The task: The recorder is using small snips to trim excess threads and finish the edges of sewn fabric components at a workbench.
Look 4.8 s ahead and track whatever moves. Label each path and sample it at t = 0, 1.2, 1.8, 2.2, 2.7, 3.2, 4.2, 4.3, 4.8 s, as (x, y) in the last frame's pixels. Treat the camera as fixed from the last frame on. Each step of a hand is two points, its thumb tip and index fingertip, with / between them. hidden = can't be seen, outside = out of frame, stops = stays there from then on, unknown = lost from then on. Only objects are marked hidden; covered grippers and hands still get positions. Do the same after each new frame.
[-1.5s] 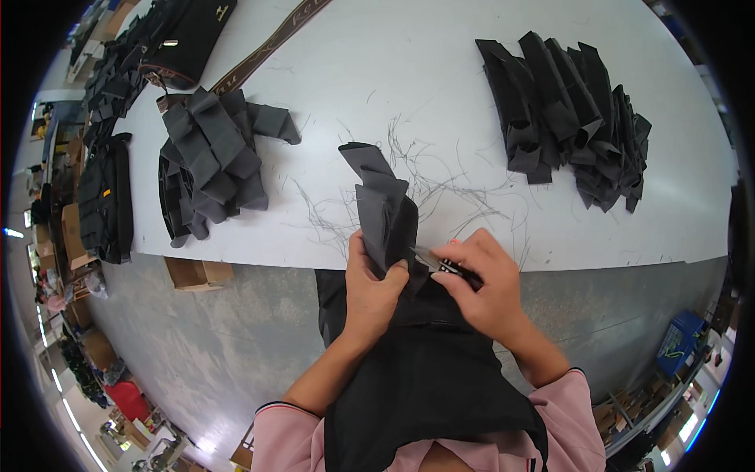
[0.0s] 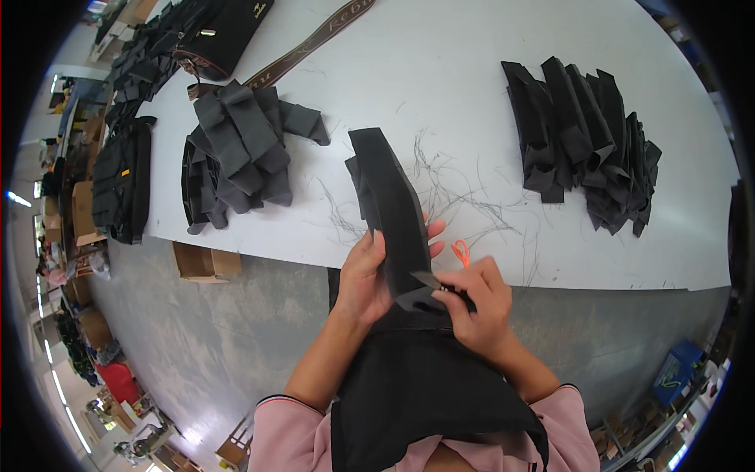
dark gray sewn fabric strip: (395, 221) (398, 222) (397, 221) (402, 224) (403, 234) (405, 247) (439, 287) (442, 290) (409, 270)
thread snips with orange cord: (444, 289) (456, 264) (454, 262) (451, 266) (460, 243) (460, 230) (480, 199) (496, 209) (461, 216)
left hand: (376, 225)/(410, 206) (378, 235)/(401, 215) (380, 237)/(401, 218) (383, 239)/(403, 219) (381, 245)/(402, 228) (374, 251)/(405, 242) (421, 294)/(441, 238) (413, 274)/(445, 222) (392, 238)/(425, 205)
right hand: (435, 290)/(438, 272) (447, 272)/(452, 254) (448, 275)/(449, 255) (453, 271)/(457, 258) (458, 250)/(467, 233) (458, 235)/(466, 221) (454, 218)/(457, 205) (458, 220)/(464, 211) (448, 219)/(452, 200)

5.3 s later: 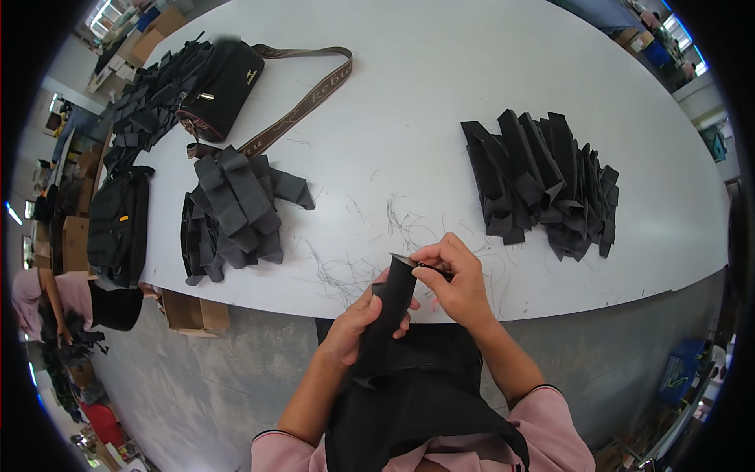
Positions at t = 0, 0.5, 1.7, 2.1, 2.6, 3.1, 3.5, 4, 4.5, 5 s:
dark gray sewn fabric strip: (385, 319) (374, 272) (387, 303) (386, 304) (385, 301) (388, 304) (389, 305) (398, 288) (397, 287) (389, 308)
thread snips with orange cord: (426, 268) (429, 271) (421, 290) (421, 291) (419, 296) (405, 293) (411, 293) (418, 307) (466, 271) (420, 306)
left hand: (375, 295)/(400, 268) (383, 293)/(379, 262) (399, 294)/(397, 282) (399, 295)/(396, 285) (397, 297)/(390, 275) (402, 302)/(393, 274) (403, 306)/(398, 281) (396, 292)/(400, 291) (396, 302)/(383, 277) (389, 313)/(389, 283)
right hand: (419, 271)/(416, 257) (430, 275)/(430, 262) (419, 294)/(421, 280) (421, 296)/(423, 281) (414, 298)/(419, 283) (404, 298)/(406, 282) (410, 298)/(411, 285) (407, 307)/(409, 298) (433, 273)/(437, 274) (418, 313)/(419, 291)

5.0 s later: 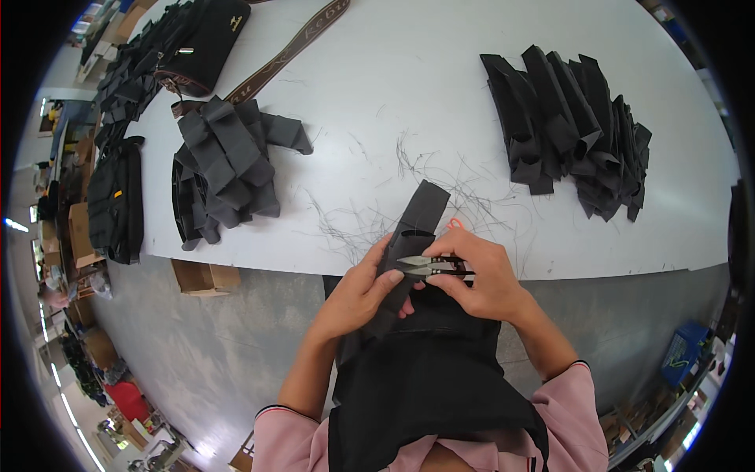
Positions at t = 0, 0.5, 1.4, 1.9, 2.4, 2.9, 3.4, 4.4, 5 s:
dark gray sewn fabric strip: (400, 265) (396, 255) (405, 270) (410, 258) (395, 255) (403, 257) (407, 254) (407, 242) (369, 218)
thread snips with orange cord: (435, 265) (428, 270) (427, 274) (469, 254) (460, 258) (446, 240) (449, 245) (453, 224) (432, 294)
left hand: (400, 272)/(399, 236) (393, 262)/(398, 242) (407, 283)/(406, 241) (406, 277)/(407, 242) (396, 262)/(399, 251) (405, 268)/(406, 247) (409, 269)/(401, 235) (409, 257)/(403, 232) (352, 201)/(376, 200)
right hand: (433, 274)/(434, 247) (438, 276)/(436, 260) (435, 281)/(432, 263) (448, 265)/(447, 250) (436, 271)/(449, 241) (447, 249)/(452, 232) (445, 249)/(448, 231) (445, 236)/(446, 217) (424, 304)/(428, 280)

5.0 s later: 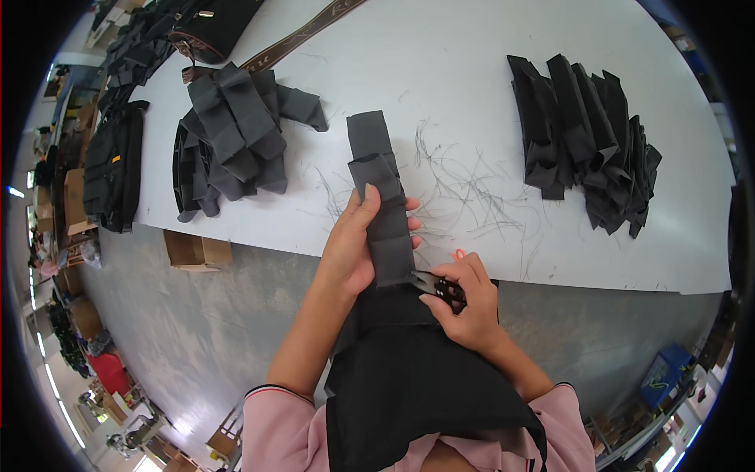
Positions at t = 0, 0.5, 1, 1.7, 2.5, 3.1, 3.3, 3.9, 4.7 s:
dark gray sewn fabric strip: (383, 203) (385, 199) (385, 199) (384, 200) (391, 196) (387, 214) stops
thread snips with orange cord: (440, 287) (429, 287) (431, 287) (433, 285) (433, 254) (437, 297) (444, 270) (441, 274) (447, 277)
right hand: (430, 297)/(438, 273) (429, 292)/(434, 275) (434, 293)/(439, 278) (430, 293)/(439, 279) (420, 268)/(424, 252) (430, 299)/(432, 279) (439, 277)/(448, 256) stops

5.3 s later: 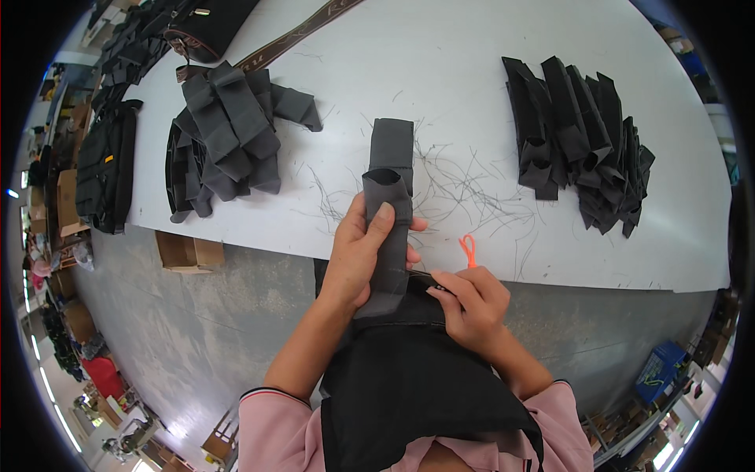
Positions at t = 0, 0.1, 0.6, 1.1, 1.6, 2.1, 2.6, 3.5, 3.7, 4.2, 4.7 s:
dark gray sewn fabric strip: (395, 218) (397, 219) (397, 221) (394, 223) (401, 240) (404, 251) (370, 271) (375, 274) (375, 276) (375, 264) (395, 240)
thread snips with orange cord: (434, 283) (433, 286) (421, 283) (406, 281) (431, 244) (426, 198) (432, 253) (437, 258) (442, 258) (414, 247) (428, 211)
left hand: (388, 201)/(397, 197) (391, 201)/(398, 197) (390, 202)/(400, 196) (382, 201)/(403, 200) (400, 270)/(385, 209) (416, 269)/(399, 243) (388, 256)/(380, 229) (395, 268)/(388, 233) (395, 271)/(389, 236) (398, 275)/(394, 240) (404, 225)/(400, 228)
right hand: (433, 290)/(435, 273) (435, 291)/(439, 274) (430, 295)/(430, 278) (415, 293)/(413, 275) (428, 246)/(424, 221) (404, 214)/(407, 216) (430, 261)/(434, 236) (426, 267)/(428, 244) (432, 268)/(433, 246) (416, 258)/(414, 238) (427, 237)/(427, 210)

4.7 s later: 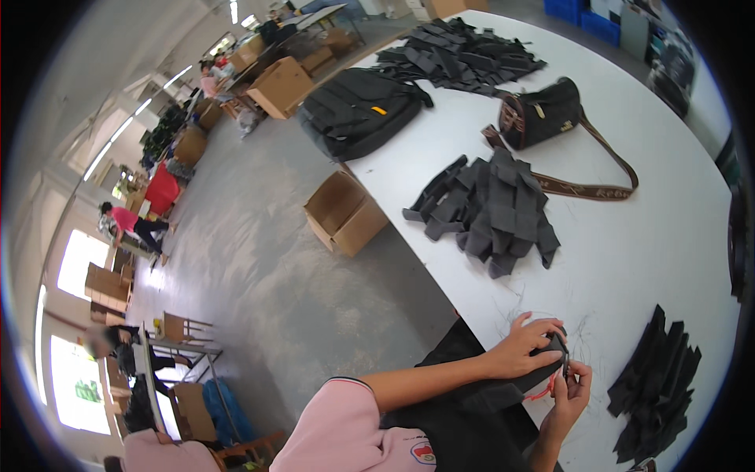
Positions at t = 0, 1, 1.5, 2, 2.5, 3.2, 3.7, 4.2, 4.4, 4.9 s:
dark gray sewn fabric strip: (540, 366) (570, 331) (550, 330) (547, 365) (551, 365) (548, 366) (549, 368) stops
thread snips with orange cord: (567, 365) (607, 354) (573, 351) (575, 390) (566, 390) (568, 390) (562, 392) (568, 399) (552, 394) (561, 401)
left hand: (555, 361)/(546, 362) (590, 358)/(595, 330) (552, 361)/(560, 347) (546, 367)/(546, 368) (550, 368)/(550, 369) (548, 373)/(546, 373) (548, 377)/(544, 376) (552, 372)/(546, 374) (549, 366)/(542, 373) (553, 359)/(554, 363)
right hand: (554, 378)/(568, 364) (592, 349)/(593, 353) (571, 347)/(568, 345) (564, 384)/(573, 377) (560, 394)/(578, 381) (562, 397)/(579, 384) (555, 395)/(573, 381) (556, 400)/(577, 385) (549, 390)/(566, 375) (554, 397)/(569, 390)

